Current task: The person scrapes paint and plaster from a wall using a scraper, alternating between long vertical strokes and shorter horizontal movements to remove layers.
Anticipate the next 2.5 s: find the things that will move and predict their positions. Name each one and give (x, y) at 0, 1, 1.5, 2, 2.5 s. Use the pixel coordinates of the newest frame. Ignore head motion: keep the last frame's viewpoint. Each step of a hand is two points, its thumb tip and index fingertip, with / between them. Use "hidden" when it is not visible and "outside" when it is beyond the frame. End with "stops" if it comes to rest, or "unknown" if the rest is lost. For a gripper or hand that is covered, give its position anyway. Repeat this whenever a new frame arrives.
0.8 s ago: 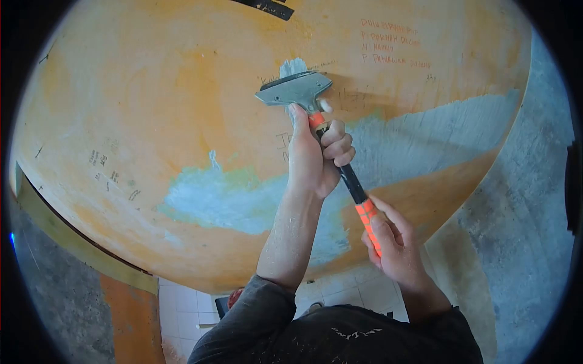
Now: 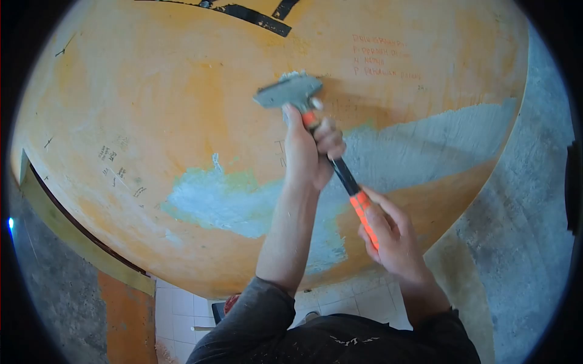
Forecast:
wide metal scraper with orange and black handle: (332, 157) (354, 220) (346, 188) (341, 174) (341, 174)
left hand: (286, 105)/(319, 105) (345, 194)/(356, 201) (337, 151)/(349, 158) (331, 137)/(345, 143) (331, 135)/(347, 142)
right hand: (368, 207)/(358, 190) (371, 256)/(353, 269) (366, 229)/(345, 245) (362, 220)/(339, 235) (362, 220)/(338, 236)

